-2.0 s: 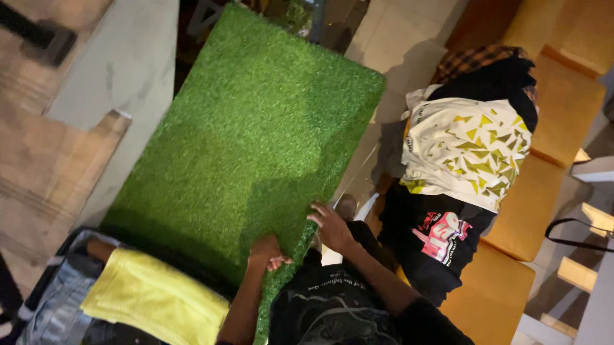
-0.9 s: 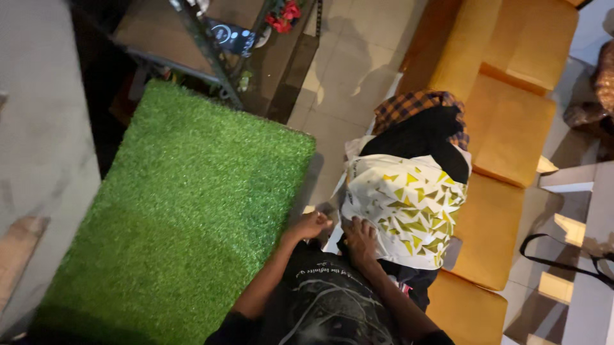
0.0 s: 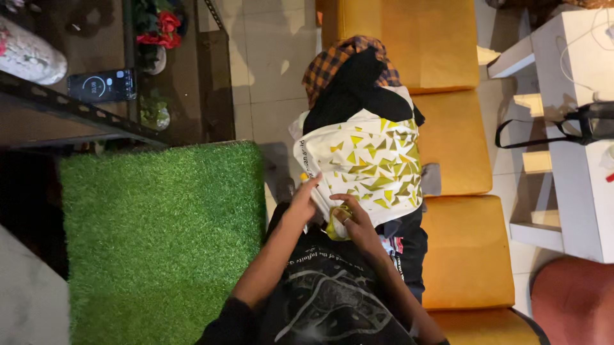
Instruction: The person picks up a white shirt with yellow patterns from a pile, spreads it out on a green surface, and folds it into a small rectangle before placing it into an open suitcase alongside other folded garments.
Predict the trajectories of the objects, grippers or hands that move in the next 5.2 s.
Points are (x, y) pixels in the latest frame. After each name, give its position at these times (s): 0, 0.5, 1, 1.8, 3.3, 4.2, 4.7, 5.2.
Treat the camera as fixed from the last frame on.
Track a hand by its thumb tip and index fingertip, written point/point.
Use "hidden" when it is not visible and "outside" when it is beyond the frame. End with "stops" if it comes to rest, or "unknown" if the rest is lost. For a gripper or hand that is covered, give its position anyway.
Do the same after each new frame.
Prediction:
white shirt with yellow triangle pattern: (363, 168) (364, 163) (360, 159) (329, 195) (215, 303) (209, 215) (219, 58) (200, 201)
left hand: (318, 175)/(323, 173) (314, 162)/(302, 142) (299, 137)/(284, 107) (216, 178)/(220, 164) outside outside outside (83, 271)/(61, 261)
right hand: (337, 214)/(333, 201) (348, 241)/(352, 212) (353, 249)/(354, 221) (361, 291)/(347, 281) (228, 177)/(209, 181) (255, 68)/(270, 77) (357, 140)/(324, 139) (251, 295)/(236, 286)

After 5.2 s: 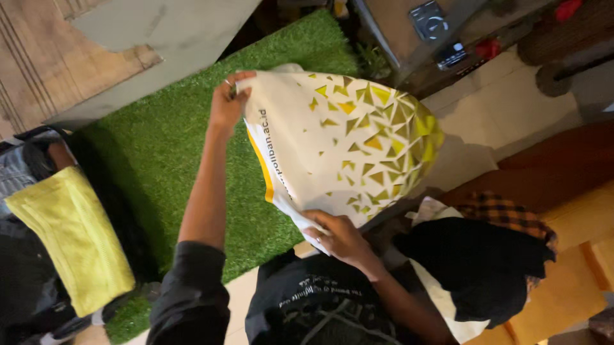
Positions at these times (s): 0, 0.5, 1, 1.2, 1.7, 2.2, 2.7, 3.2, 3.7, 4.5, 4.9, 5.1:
white shirt with yellow triangle pattern: (341, 149) (310, 154) (287, 160) (275, 163) (271, 165) (276, 162) (280, 155) (281, 153) (285, 157) (281, 156) (280, 151) (274, 135)
left hand: (250, 91)/(254, 73) (230, 120)/(233, 97) (190, 119)/(196, 97) (174, 121)/(180, 99) (173, 138)/(171, 122) (217, 245)/(191, 254) (202, 258)/(187, 259) (216, 259)/(197, 259) (223, 276)/(205, 276) (199, 278)/(189, 277) (173, 241)/(184, 235) (150, 169)/(156, 162)
right hand: (305, 232)/(302, 215) (266, 239)/(262, 230) (220, 248)/(214, 231) (202, 249)/(201, 239) (178, 277)/(171, 251) (342, 213)/(349, 206) (380, 201)/(384, 199) (392, 202)/(397, 197) (396, 205)/(392, 190) (403, 208)/(397, 201) (411, 197)/(404, 187) (402, 158)/(402, 148)

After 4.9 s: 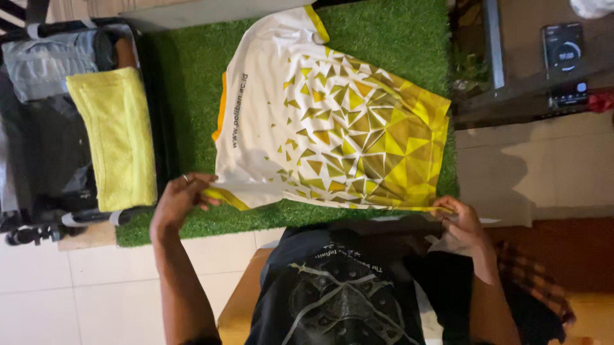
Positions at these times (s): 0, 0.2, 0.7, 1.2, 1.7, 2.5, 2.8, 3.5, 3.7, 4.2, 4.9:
white shirt with yellow triangle pattern: (329, 129) (330, 112) (333, 117) (335, 113) (335, 122) (335, 123) (335, 124) (335, 131) (335, 131) (339, 136) (334, 131)
left hand: (204, 178)/(214, 175) (207, 102)/(212, 96) (237, 149)/(223, 142) (225, 145)/(217, 147) (224, 161)/(216, 166) (243, 164)/(236, 150) (281, 161)/(270, 140) (312, 167)/(304, 146) (312, 164)/(302, 142) (259, 162)/(251, 141) (281, 165)/(273, 145)
right hand: (434, 219)/(431, 207) (441, 180)/(444, 170) (429, 187)/(443, 180) (429, 185)/(441, 179) (436, 188)/(450, 183) (416, 175)/(425, 158) (379, 170)/(386, 150) (346, 174)/(346, 156) (339, 173)/(343, 154) (415, 182)/(428, 164) (362, 183)/(368, 164)

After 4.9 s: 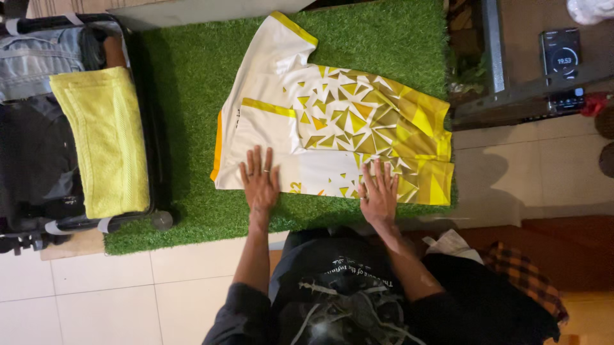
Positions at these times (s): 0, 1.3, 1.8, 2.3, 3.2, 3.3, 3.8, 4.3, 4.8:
left hand: (278, 166)/(269, 146) (247, 115)/(239, 102) (260, 131)/(264, 129) (251, 187)/(257, 178) (239, 184)/(239, 180) (238, 186)/(240, 181) (242, 198)/(250, 188) (266, 169)/(260, 148) (262, 169)/(253, 147)
right hand: (359, 184)/(365, 164) (271, 203)/(265, 189) (272, 184)/(266, 179) (293, 161)/(290, 160) (293, 170)/(294, 164) (294, 171)/(296, 164) (297, 171)/(306, 155) (275, 176)/(272, 156) (329, 175)/(329, 154)

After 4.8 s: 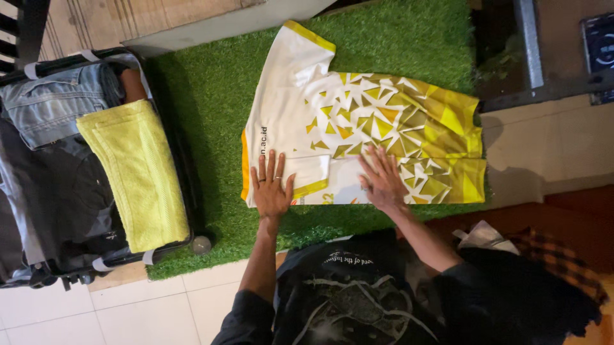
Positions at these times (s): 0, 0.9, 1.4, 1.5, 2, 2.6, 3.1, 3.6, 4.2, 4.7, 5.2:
white shirt with yellow triangle pattern: (360, 137) (363, 137) (363, 140) (364, 141) (367, 141) (362, 138) (367, 139) (380, 132) (374, 161) (370, 174) (377, 175)
left hand: (293, 176)/(282, 154) (334, 181)/(327, 159) (367, 187)/(358, 167) (366, 186)/(357, 167) (361, 181)/(352, 164) (312, 64)/(312, 55) (292, 54)/(297, 31) (287, 56)/(293, 48) (288, 168)/(294, 153) (275, 188)/(277, 179) (277, 200)/(277, 189)
right hand: (360, 175)/(359, 154) (441, 175)/(443, 155) (457, 177)/(457, 158) (460, 172)/(460, 157) (453, 109)/(454, 91) (463, 79)/(462, 71) (467, 73)/(462, 64) (474, 79)/(475, 72) (473, 146)/(460, 135) (476, 165)/(460, 157) (489, 178)/(475, 169)

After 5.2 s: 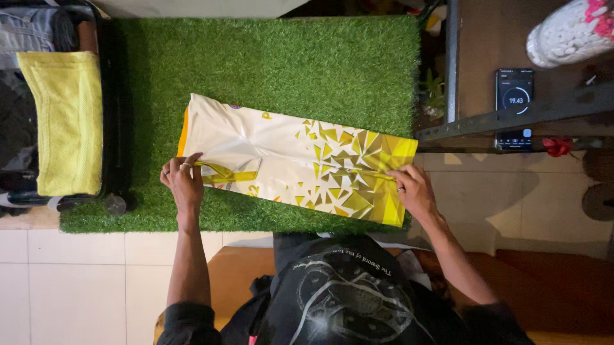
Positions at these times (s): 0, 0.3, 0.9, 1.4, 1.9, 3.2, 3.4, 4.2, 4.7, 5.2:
left hand: (198, 166)/(200, 156) (198, 170)/(200, 158) (200, 176)/(208, 164) (185, 117)/(180, 108) (188, 105)/(192, 100) (202, 143)/(202, 139) (208, 127)/(209, 126) (204, 118)/(198, 110) (224, 136)/(222, 116) (225, 136)/(222, 115)
right hand: (402, 185)/(389, 174) (396, 191)/(386, 178) (378, 189)/(373, 175) (240, 190)/(232, 170) (222, 177)/(205, 159) (246, 157)/(245, 147) (250, 141)/(254, 129) (248, 133)/(253, 116) (238, 147)/(244, 127) (331, 167)/(341, 150)

